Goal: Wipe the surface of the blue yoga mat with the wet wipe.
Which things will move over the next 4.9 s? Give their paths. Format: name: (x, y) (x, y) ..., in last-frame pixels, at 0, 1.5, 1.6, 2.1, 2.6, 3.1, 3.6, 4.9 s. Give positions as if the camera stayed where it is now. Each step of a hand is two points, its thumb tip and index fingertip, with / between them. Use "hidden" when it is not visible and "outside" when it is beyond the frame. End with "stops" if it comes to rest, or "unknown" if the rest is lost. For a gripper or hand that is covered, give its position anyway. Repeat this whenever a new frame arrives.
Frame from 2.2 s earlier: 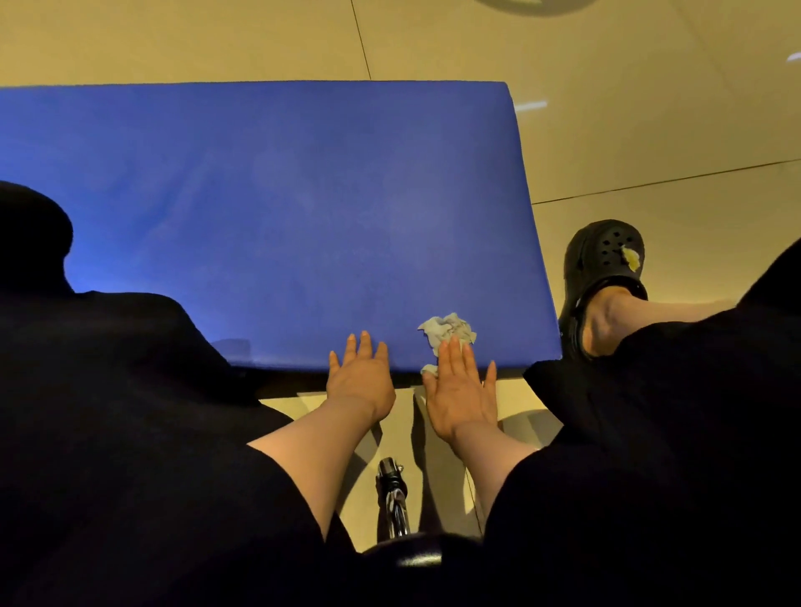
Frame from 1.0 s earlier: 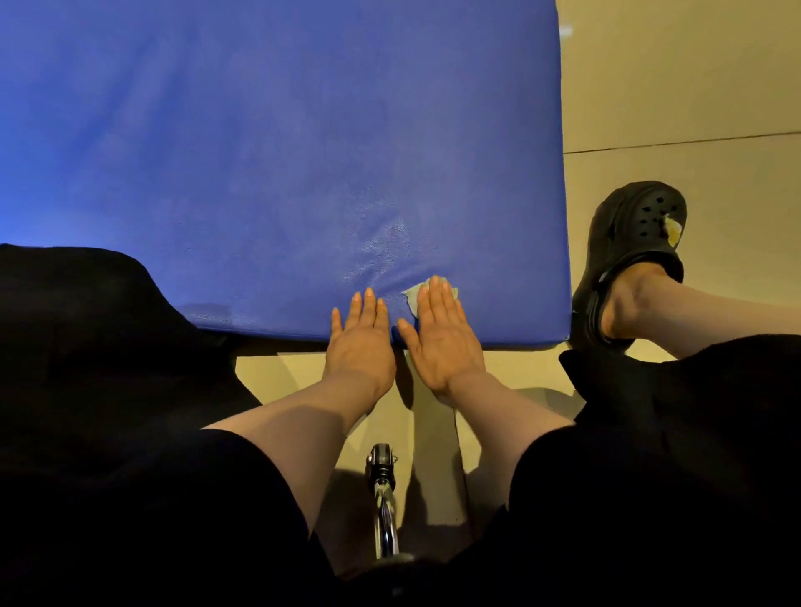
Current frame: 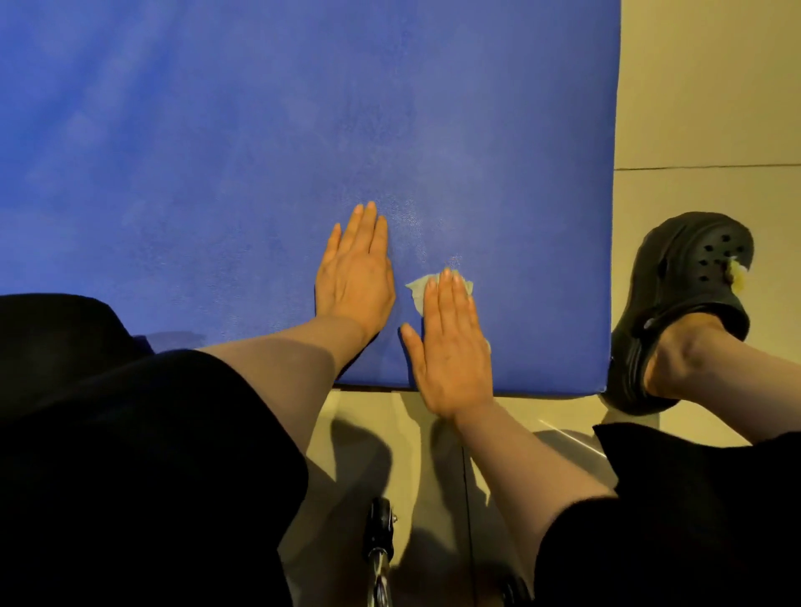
crumpled white wet wipe: (439, 294) (432, 173) (430, 167) (420, 150) (427, 132) (427, 132) (427, 35) outside
left hand: (379, 248)/(373, 202) (390, 213)/(377, 176) (389, 214)/(377, 176) (385, 212)/(373, 173) (387, 215)/(376, 175) (382, 203)/(378, 189) (380, 55)/(371, 11) (382, 60)/(373, 28)
right hand: (405, 321)/(437, 278) (403, 202)/(425, 163) (404, 191)/(423, 156) (392, 177)/(410, 139) (395, 158)/(421, 119) (397, 157)/(421, 121) (400, 54)/(423, 24) outside

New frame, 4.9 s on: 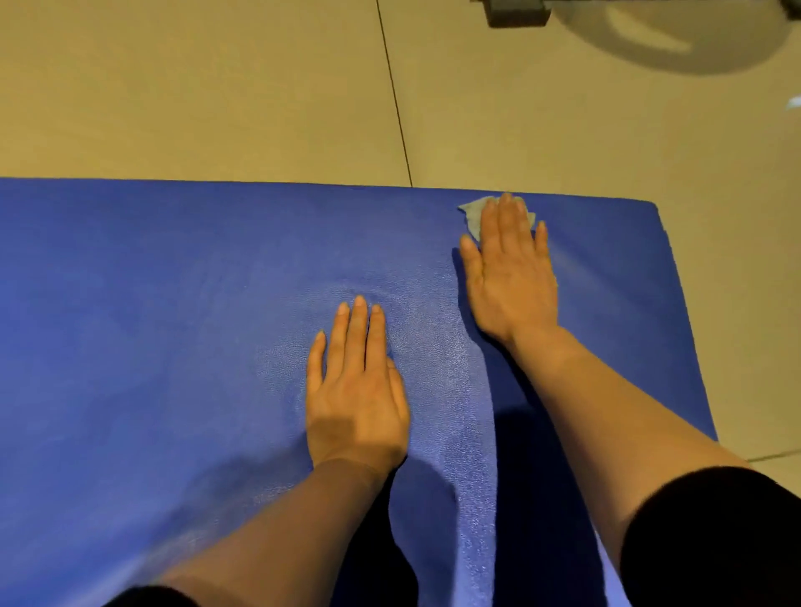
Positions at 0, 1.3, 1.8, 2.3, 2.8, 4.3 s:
crumpled white wet wipe: (497, 218) (527, 322) (502, 362) (462, 477) (486, 605) outside
left hand: (378, 358)/(365, 309) (378, 349)/(362, 294) (378, 349)/(361, 293) (389, 464)/(376, 401) outside outside
right hand: (466, 237)/(494, 199) (498, 352)/(527, 299) (459, 393)/(493, 335) (427, 529)/(455, 445) outside/(482, 560) outside

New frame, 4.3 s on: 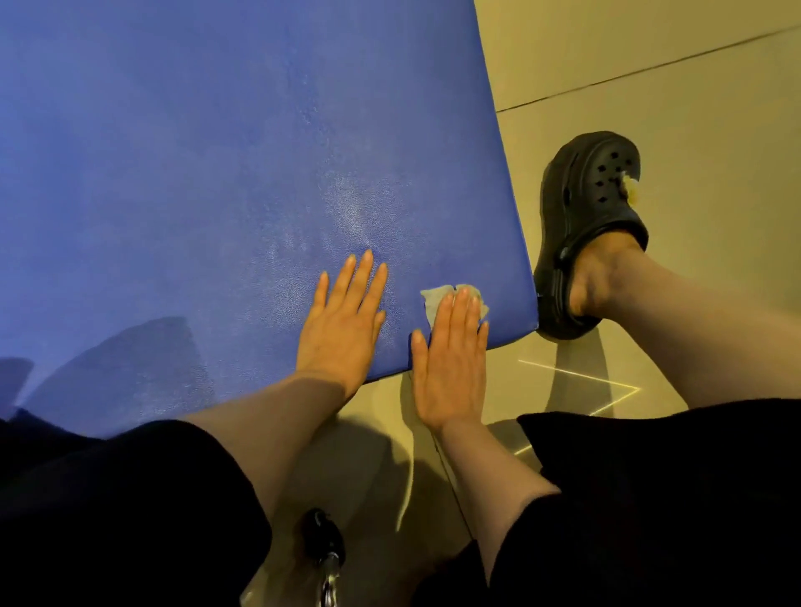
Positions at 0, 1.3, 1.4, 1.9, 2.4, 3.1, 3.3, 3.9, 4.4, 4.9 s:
crumpled white wet wipe: (454, 305) (409, 250) (399, 202) (399, 209) (398, 152) (371, 143) (356, 76) (340, 54) (329, 28) outside
left hand: (382, 303)/(376, 256) (350, 247)/(355, 213) (329, 194)/(327, 154) (327, 164)/(309, 117) (327, 164)/(309, 116) (330, 162)/(313, 121) (330, 166)/(311, 122) (327, 167)/(313, 129) (254, 22)/outside (272, 3)/outside
right hand: (421, 326)/(455, 293) (380, 265)/(402, 230) (369, 220)/(392, 187) (369, 233)/(397, 195) (385, 181)/(398, 141) (356, 168)/(365, 135) (345, 108)/(354, 68) (333, 87)/(336, 43) (322, 58)/(322, 22) outside

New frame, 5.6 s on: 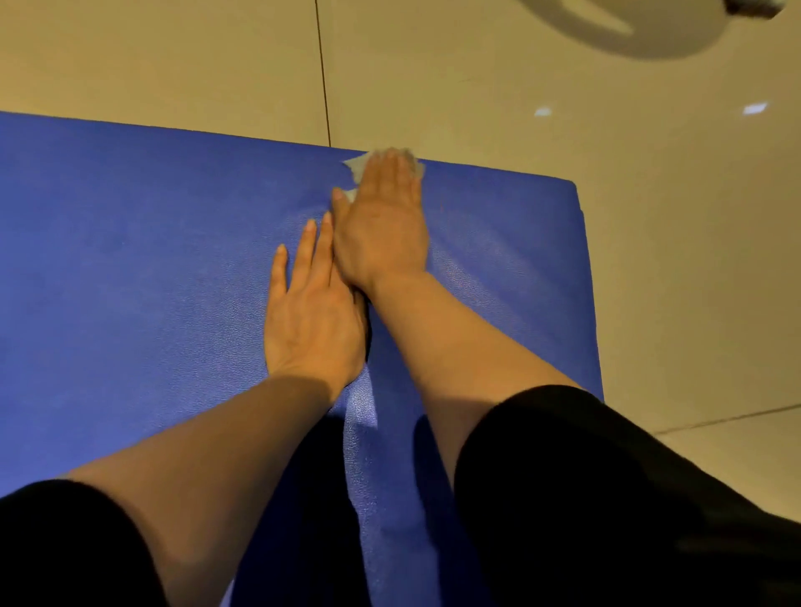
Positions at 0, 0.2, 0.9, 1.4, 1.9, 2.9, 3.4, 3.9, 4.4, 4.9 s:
crumpled white wet wipe: (383, 171) (469, 185) (396, 238) (427, 269) (458, 310) (414, 441) (487, 481) (430, 596) outside outside
left hand: (349, 281)/(338, 220) (350, 279)/(340, 215) (347, 275)/(332, 217) (342, 275)/(337, 219) (344, 390)/(340, 330) (348, 458)/(335, 391) (352, 441)/(339, 380) outside outside outside
right hand: (345, 194)/(375, 158) (431, 206)/(477, 165) (369, 272)/(388, 222) (432, 313)/(408, 273) (423, 343)/(450, 297) (382, 502)/(404, 426) (443, 527)/(480, 453) outside/(418, 562) outside outside

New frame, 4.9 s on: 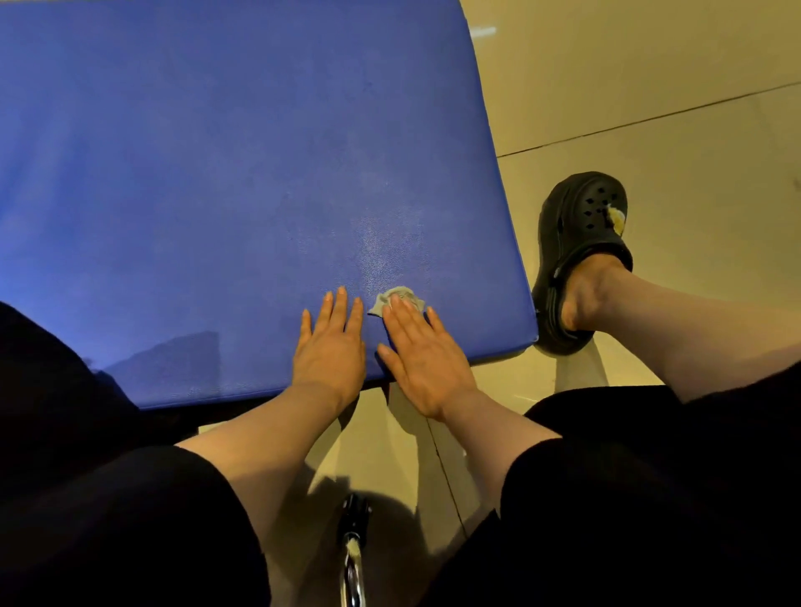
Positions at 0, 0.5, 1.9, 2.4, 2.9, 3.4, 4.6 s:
crumpled white wet wipe: (397, 302) (457, 323) (444, 211) (445, 196) (438, 188) (450, 190) (420, 106)
left hand: (358, 335)/(352, 288) (400, 348)/(400, 302) (408, 246)/(398, 208) (408, 250)/(398, 216) (404, 250)/(395, 214) (406, 248)/(398, 211) (377, 124)/(367, 89)
right hand: (381, 341)/(392, 299) (434, 355)/(446, 316) (419, 242)/(437, 212) (416, 227)/(436, 197) (408, 215)/(428, 187) (421, 216)/(443, 190) (399, 128)/(412, 105)

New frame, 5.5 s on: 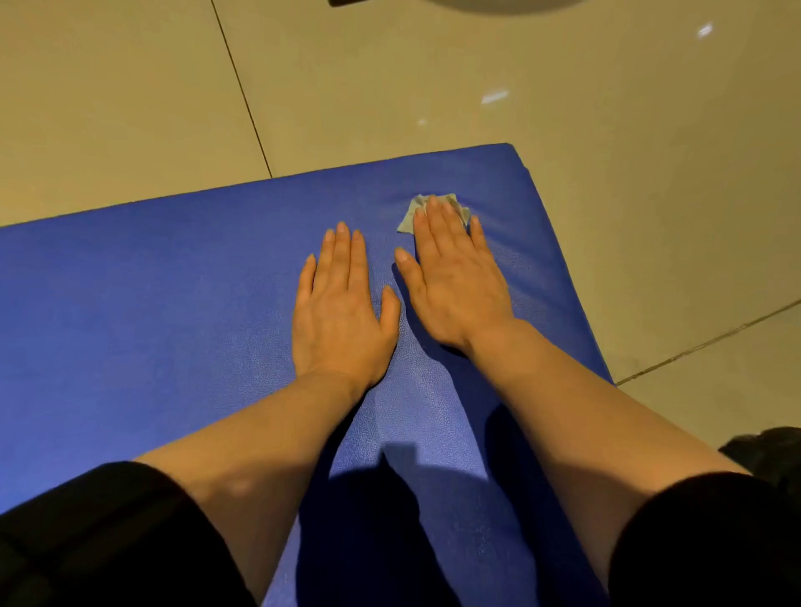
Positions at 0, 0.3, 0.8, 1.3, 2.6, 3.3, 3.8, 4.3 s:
crumpled white wet wipe: (434, 214) (433, 235) (407, 176) (450, 147) (437, 182) (447, 251) (461, 316) (512, 372)
left hand: (387, 283)/(352, 229) (386, 279)/(351, 225) (384, 278)/(352, 227) (387, 272)/(355, 211) (410, 277)/(354, 212) (432, 355)/(380, 290) (442, 394)/(385, 327) (438, 480)/(400, 407)
right hand: (403, 252)/(428, 204) (404, 280)/(423, 232) (393, 215)/(402, 172) (426, 180)/(439, 141) (427, 224)/(431, 176) (419, 301)/(434, 244) (449, 380)/(442, 303) (505, 437)/(500, 356)

